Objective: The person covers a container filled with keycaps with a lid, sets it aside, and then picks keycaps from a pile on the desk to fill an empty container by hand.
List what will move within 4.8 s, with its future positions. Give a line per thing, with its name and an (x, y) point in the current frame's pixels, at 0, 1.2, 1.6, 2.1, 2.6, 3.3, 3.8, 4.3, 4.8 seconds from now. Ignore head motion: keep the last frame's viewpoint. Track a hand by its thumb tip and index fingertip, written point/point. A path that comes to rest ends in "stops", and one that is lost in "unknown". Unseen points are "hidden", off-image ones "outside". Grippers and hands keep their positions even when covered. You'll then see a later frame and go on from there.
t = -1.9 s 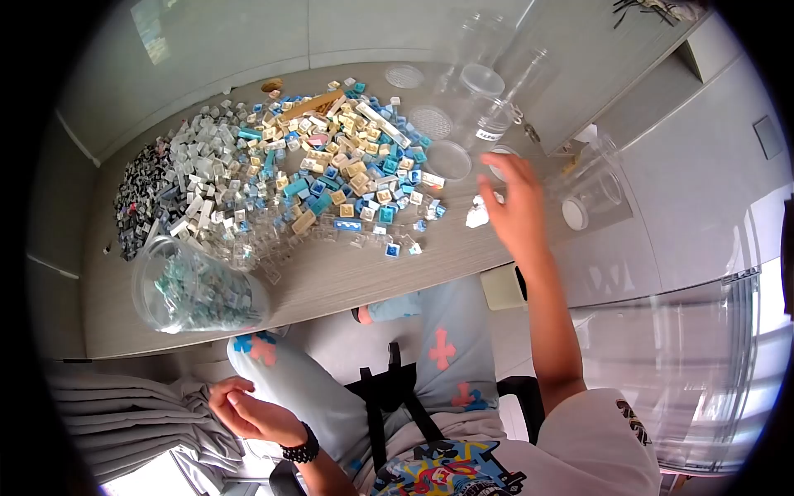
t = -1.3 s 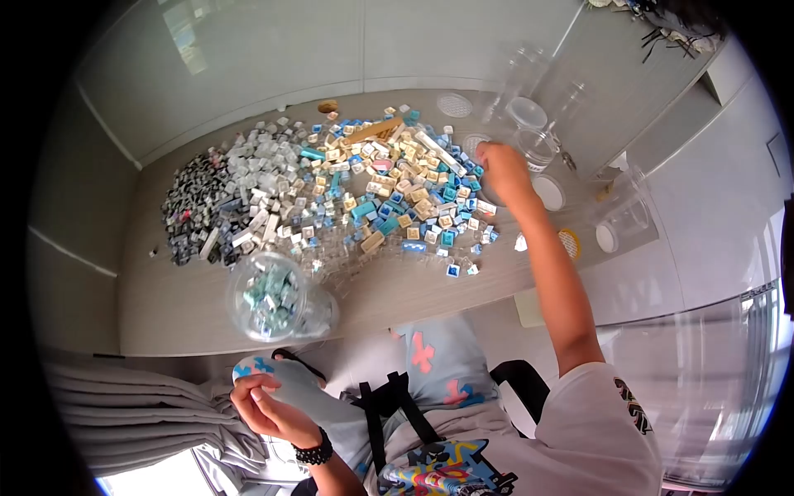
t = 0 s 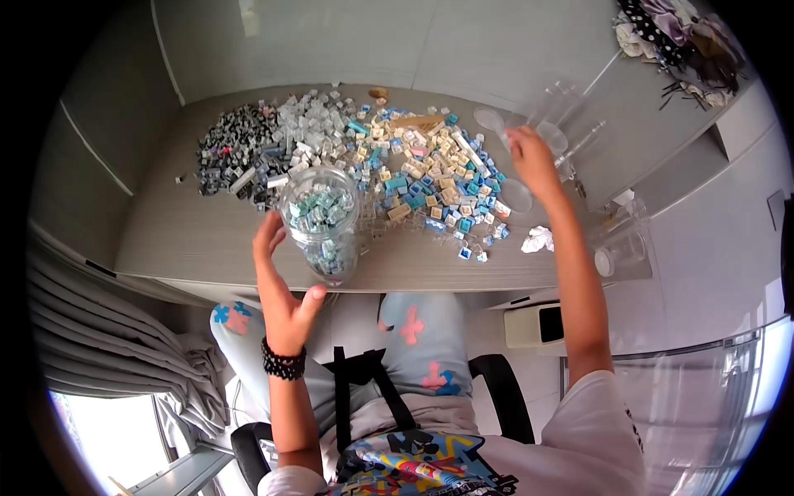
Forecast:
clear jar of teal keycaps: (324, 223) (319, 227) (328, 226) (360, 222) (331, 225) (320, 231) (353, 222) (361, 227) (356, 232)
yellow lid: hidden (567, 256) (559, 253) (404, 203) (571, 267) (571, 247) stops
clear lid with black cartoon label: (603, 262) (603, 262) (603, 262) (603, 262) (603, 262) (599, 276) (406, 197) (361, 196) (347, 203)
left hand: (331, 288)/(266, 216) (339, 261)/(269, 221) (376, 263)/(307, 223) (380, 267)/(319, 215) (375, 264)/(305, 225) (364, 261)/(300, 229) (380, 269)/(320, 220) (381, 267)/(320, 210) (376, 266)/(318, 211)
right hand: (513, 140)/(507, 128) (555, 266)/(586, 246) (546, 269)/(572, 237) (394, 243)/(385, 161) (558, 268)/(579, 254) (596, 287)/(603, 278) (426, 199)/(410, 168) (355, 197)/(350, 158) (330, 253)/(294, 182)

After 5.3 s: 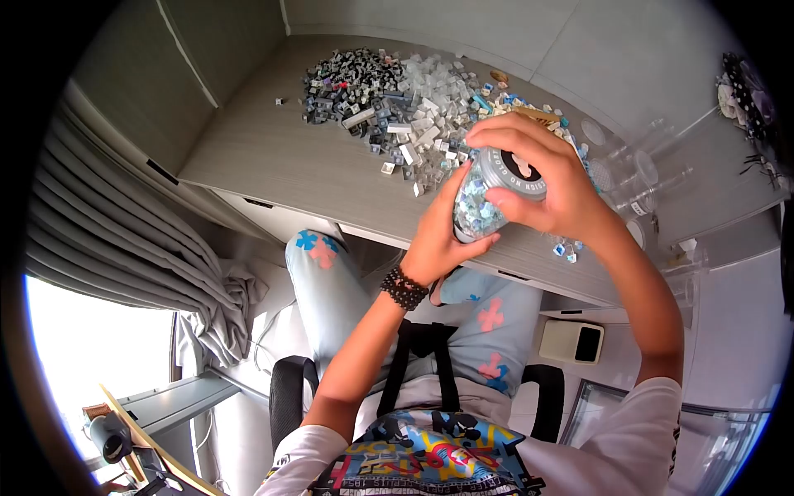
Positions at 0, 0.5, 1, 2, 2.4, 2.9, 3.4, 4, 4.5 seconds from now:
clear jar of teal keycaps: (489, 198) (482, 186) (492, 200) (489, 204) (479, 212) (167, 148) (174, 117) (185, 117) (185, 117)
clear lid with black cartoon label: (515, 167) (505, 162) (513, 181) (504, 178) (501, 188) (139, 147) (152, 103) (161, 89) (161, 89)
left hand: (496, 239)/(464, 162) (488, 242)/(459, 162) (491, 250)/(457, 172) (490, 246)/(450, 179) (489, 253)/(446, 188) (214, 127)/(164, 166) (193, 119)/(155, 149) unknown
right hand: (487, 194)/(480, 145) (516, 151)/(481, 122) (488, 164)/(511, 98) (590, 149)/(564, 116) (537, 149)/(500, 144) (615, 248)/(623, 230) (615, 305)/(624, 294) unknown

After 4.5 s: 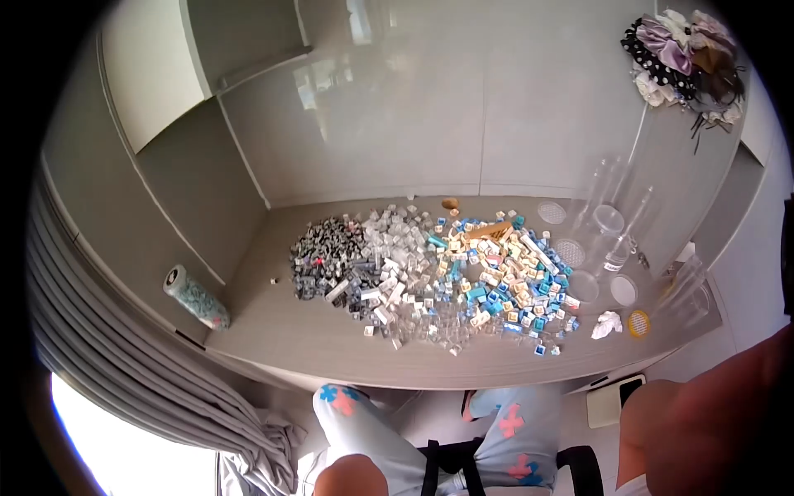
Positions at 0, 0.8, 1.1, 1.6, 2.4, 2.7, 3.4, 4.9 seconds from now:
clear jar with yellow label: (676, 274) (676, 274) (676, 274) (676, 274) (676, 274) (676, 274) (680, 285) (342, 349)
left hand: outside outside outside outside (269, 443)/(264, 400) (274, 427)/(275, 381) outside/(263, 457) (386, 357)/(346, 338)

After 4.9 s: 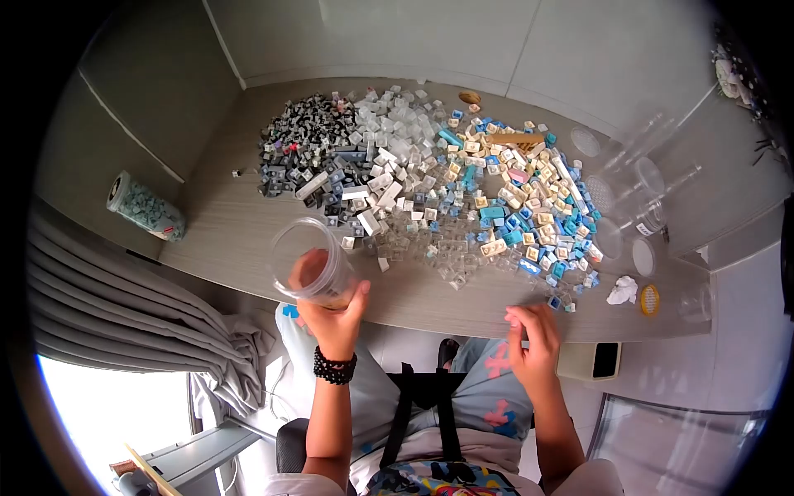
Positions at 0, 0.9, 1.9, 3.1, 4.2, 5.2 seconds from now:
clear jar with yellow label: (314, 265) (382, 337) (242, 235) (267, 241) (274, 231) (294, 269)
left hand: (368, 285)/(318, 255) (408, 317)/(341, 277) (265, 241)/(226, 220) (270, 250)/(233, 234) (274, 241)/(241, 221) (287, 260)/(252, 237)
right hand: (516, 321)/(514, 308) (443, 296)/(458, 232) (454, 300)/(455, 244) (456, 297)/(446, 254) (299, 139)/(278, 102) (280, 143)/(280, 105)

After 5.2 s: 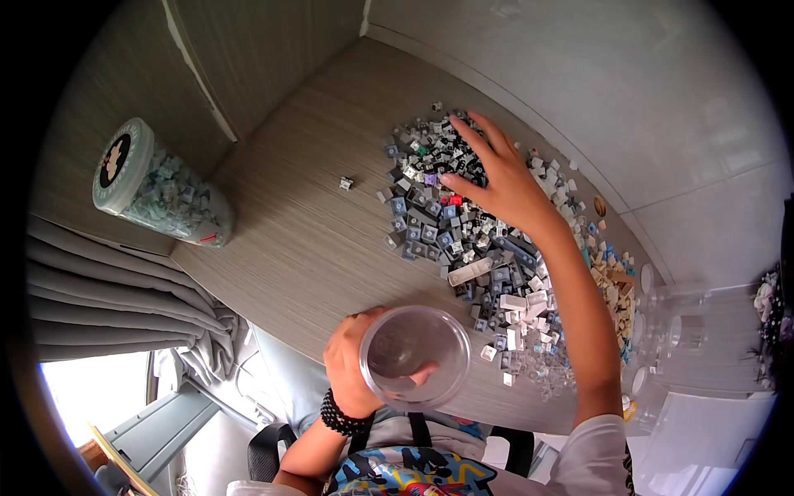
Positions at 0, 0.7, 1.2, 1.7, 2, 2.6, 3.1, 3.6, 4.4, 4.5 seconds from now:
clear jar with yellow label: (411, 353) (412, 347) (414, 333) (432, 327) (432, 325) (433, 323) (436, 322) (435, 319) (431, 324) (429, 323)
handful of black and white keycaps: (478, 151) (482, 152) (519, 149) (474, 407) (418, 443) (427, 424) (485, 414) (503, 423) (447, 398) (437, 386)
right hand: (443, 183)/(456, 122) (458, 147)/(466, 146) (523, 108)/(503, 125) (554, 234)/(409, 322) (441, 415)/(406, 363) (511, 319)/(379, 346) (585, 312)/(434, 364) (566, 374)/(479, 371) (413, 369)/(413, 357) (423, 371)/(421, 356)

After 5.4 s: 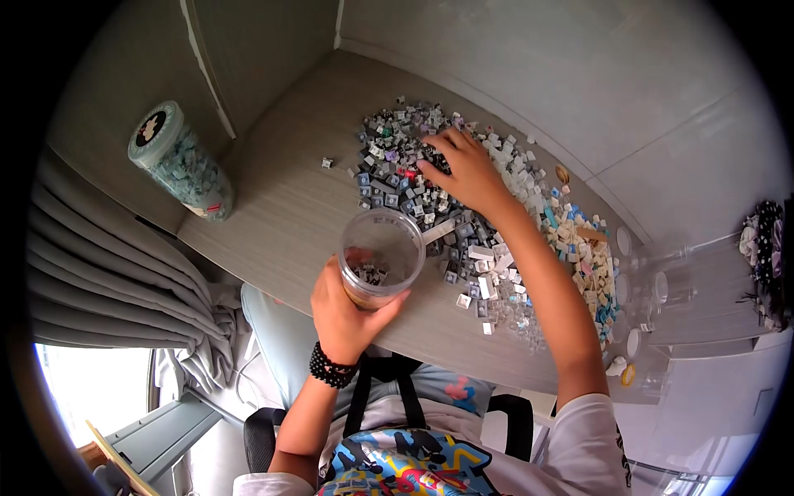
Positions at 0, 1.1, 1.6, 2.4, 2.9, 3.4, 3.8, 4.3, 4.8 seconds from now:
clear jar with yellow label: (378, 258) (391, 256) (393, 265) (393, 258) (391, 251) (393, 252) (392, 285) (398, 302) (367, 292)
handful of black and white keycaps: (439, 159) (434, 140) (368, 229) (365, 229) (374, 231) (387, 227) (405, 260) (379, 278) (368, 286)
right hand: (421, 167)/(427, 141) (421, 75)/(401, 134) (329, 198)/(353, 211) (342, 202)/(351, 213) (379, 216)/(360, 225) (396, 213)/(370, 224) (386, 281)/(390, 243) (426, 310)/(446, 272) (459, 150)/(465, 139)

